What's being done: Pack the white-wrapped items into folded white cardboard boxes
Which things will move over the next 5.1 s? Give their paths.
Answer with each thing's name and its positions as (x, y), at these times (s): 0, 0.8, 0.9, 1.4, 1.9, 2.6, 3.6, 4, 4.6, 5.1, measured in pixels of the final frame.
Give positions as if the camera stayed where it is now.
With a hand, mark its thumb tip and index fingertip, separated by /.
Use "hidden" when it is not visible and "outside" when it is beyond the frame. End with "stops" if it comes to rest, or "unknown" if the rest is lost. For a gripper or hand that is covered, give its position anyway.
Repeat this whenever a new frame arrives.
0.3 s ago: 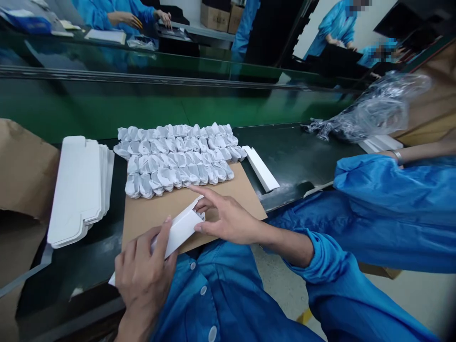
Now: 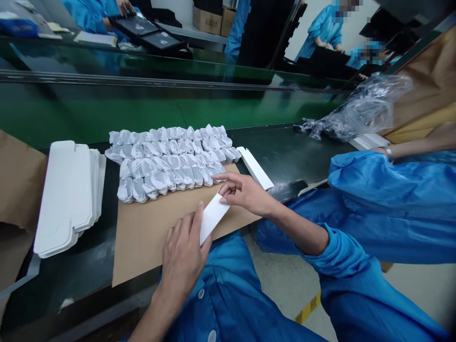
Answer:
white cardboard box: (209, 220) (222, 232) (220, 231) (253, 181) (270, 160) (276, 166) stops
white cardboard box: hidden hidden hidden hidden (63, 183) (170, 243) (185, 205) (176, 257) (180, 265) (175, 272)
white cardboard box: (256, 168) (256, 168) (256, 168) (256, 168) (273, 145) (276, 153) stops
left hand: (204, 230)/(202, 204) (214, 239)/(219, 222) (216, 239)/(214, 221) (249, 227)/(241, 200) (91, 208)/(54, 196) (125, 258)/(107, 238) (147, 255)/(100, 231) (185, 238)/(164, 213) (191, 244)/(171, 224) (190, 251)/(150, 212)
right hand: (218, 205)/(208, 182) (300, 197)/(291, 182) (288, 218)/(292, 192) (251, 189)/(249, 179) (264, 155)/(268, 148) (191, 240)/(189, 235) (201, 223)/(197, 204) (180, 242)/(170, 222) (177, 224)/(176, 215) (176, 232)/(174, 229)

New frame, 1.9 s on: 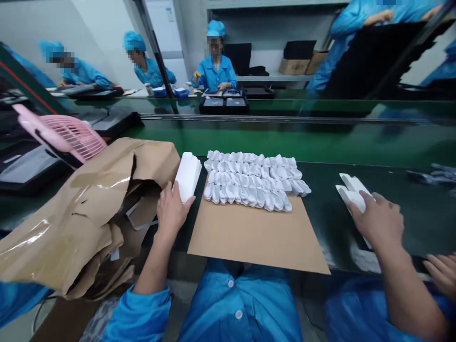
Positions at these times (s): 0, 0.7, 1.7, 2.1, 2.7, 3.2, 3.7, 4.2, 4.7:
white cardboard box: (354, 207) (366, 219) stops
white cardboard box: (187, 177) (235, 242) (248, 218) (237, 254) (239, 262) (235, 265) (237, 273) (252, 232) (246, 233)
white cardboard box: (362, 190) (363, 200) (363, 200) (363, 200) (363, 200) (363, 200) (363, 200) hidden hidden
left hand: (193, 196)/(181, 182) (210, 234)/(200, 217) (225, 239)/(204, 210) (245, 245)/(236, 217) (248, 253)/(239, 227) (245, 258)/(229, 211) (243, 258)/(229, 219) (238, 246)/(243, 224) (234, 239)/(235, 222)
right hand: (345, 199)/(354, 193) (250, 248)/(248, 244) (259, 239)/(259, 221) (245, 243)/(241, 224) (249, 227)/(247, 221) (245, 233)/(243, 230) (238, 253)/(233, 237) (269, 218)/(263, 211) (315, 219)/(305, 209)

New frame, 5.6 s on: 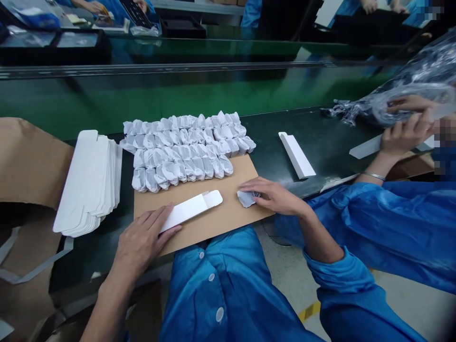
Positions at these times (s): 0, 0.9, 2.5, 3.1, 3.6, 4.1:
white cardboard box: (184, 213) (184, 227) (282, 165) stops
white cardboard box: hidden (77, 183) (180, 227) (190, 231) (189, 197) (182, 242)
white-wrapped item: (247, 198) (219, 205) hidden hidden hidden hidden
left hand: (178, 224)/(171, 205) (181, 236)/(175, 217) unknown
right hand: (252, 195)/(239, 188) (226, 215)/(211, 199) (195, 237)/(179, 203) (200, 240)/(193, 215) (209, 214)/(207, 198) (183, 224)/(176, 205)

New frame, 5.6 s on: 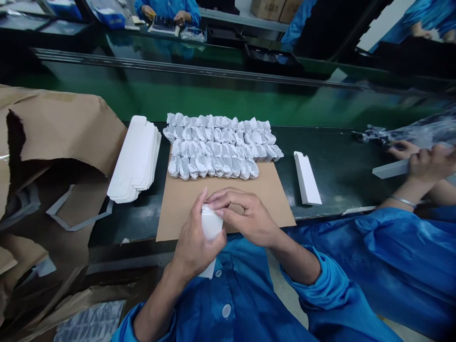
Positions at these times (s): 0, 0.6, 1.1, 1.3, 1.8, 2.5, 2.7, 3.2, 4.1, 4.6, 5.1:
white cardboard box: (307, 179) (307, 179) (307, 179) (307, 179) (307, 179) (307, 179) (307, 179) (307, 179) (310, 166) (326, 167) (358, 171)
white cardboard box: (210, 237) (209, 235) (202, 210) (204, 209) (206, 210) (202, 218) (204, 219) (207, 209) (290, 194) (311, 179) (331, 172)
white cardboard box: hidden hidden hidden hidden hidden (134, 157) (134, 157) (134, 157) (128, 146) (178, 169) (245, 201)
white-wrapped item: (254, 169) (254, 169) (254, 169) (258, 167) (267, 174) (243, 203) (242, 208) hidden hidden hidden hidden
left hand: (221, 225)/(202, 190) (210, 212)/(186, 191) (192, 210)/(173, 183) (202, 224)/(205, 196) (193, 215)/(197, 198) (195, 223)/(193, 208) (197, 222)/(198, 209) (209, 215)/(203, 202) (140, 160)/(114, 141) unknown
right hand: (217, 210)/(212, 211) (230, 210)/(234, 185) (257, 174)/(258, 165) (264, 173)/(259, 170) (268, 180)/(265, 169) (246, 209)/(236, 192) (242, 210)/(237, 205) (225, 212)/(223, 179) (294, 188)/(293, 176) (316, 179)/(309, 166) (247, 204)/(240, 187)

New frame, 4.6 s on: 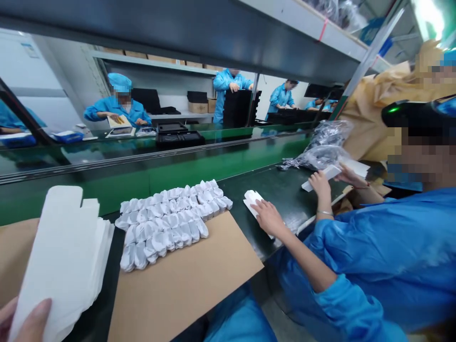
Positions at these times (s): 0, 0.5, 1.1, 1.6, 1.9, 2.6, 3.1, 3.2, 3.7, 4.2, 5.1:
white cardboard box: (261, 202) (275, 200) (275, 200) hidden hidden hidden hidden hidden hidden hidden hidden
white cardboard box: (259, 215) (269, 204) stops
white cardboard box: (124, 262) (191, 267) (188, 309) (205, 290) (174, 296) (157, 329) (156, 339) outside outside outside (171, 280)
white-wrapped item: hidden hidden hidden hidden hidden (197, 230) (197, 230) (197, 230) (197, 230) (197, 230) (213, 226)
right hand: (260, 214)/(252, 205) (197, 269)/(190, 254) (195, 337)/(178, 293) (189, 321)/(192, 287) (203, 284)/(198, 269) (164, 305)/(155, 288) (166, 259)/(173, 267) (159, 274)/(165, 273) (159, 304)/(154, 305) (165, 323)/(158, 298) (219, 230)/(213, 223)

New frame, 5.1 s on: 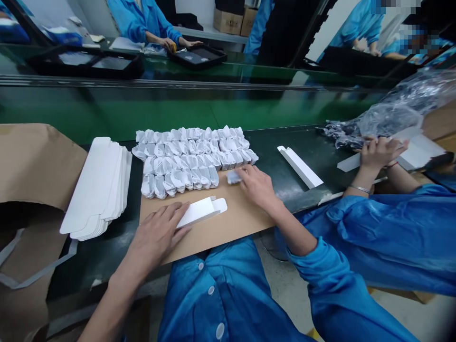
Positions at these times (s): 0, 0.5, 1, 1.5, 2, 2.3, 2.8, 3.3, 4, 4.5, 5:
white cardboard box: (191, 215) (189, 218) (184, 237) (190, 225) (224, 213) (282, 179) (280, 175) stops
white cardboard box: (87, 184) (87, 184) (87, 184) (87, 184) (87, 184) (98, 175) (195, 200) (215, 224) (213, 194) (189, 254) (192, 264)
white-wrapped item: (234, 177) (238, 184) (221, 219) hidden hidden hidden hidden hidden hidden hidden hidden
left hand: (188, 224)/(187, 204) (182, 229)/(178, 210) (181, 244)/(182, 223) (193, 230)/(189, 211) (180, 215)/(161, 190) (101, 181)/(76, 178) (195, 227)/(190, 213) (185, 232)/(189, 220) (157, 226)/(138, 202) (200, 232)/(185, 209) (206, 237)/(192, 218)
right hand: (240, 182)/(234, 174) (233, 194)/(234, 177) (230, 220)/(213, 212) (217, 219)/(207, 193) (249, 186)/(240, 179) (286, 152)/(275, 152) (208, 208)/(199, 191) (212, 239)/(196, 211) (229, 213)/(225, 196) (196, 239)/(187, 221) (191, 204)/(198, 210)

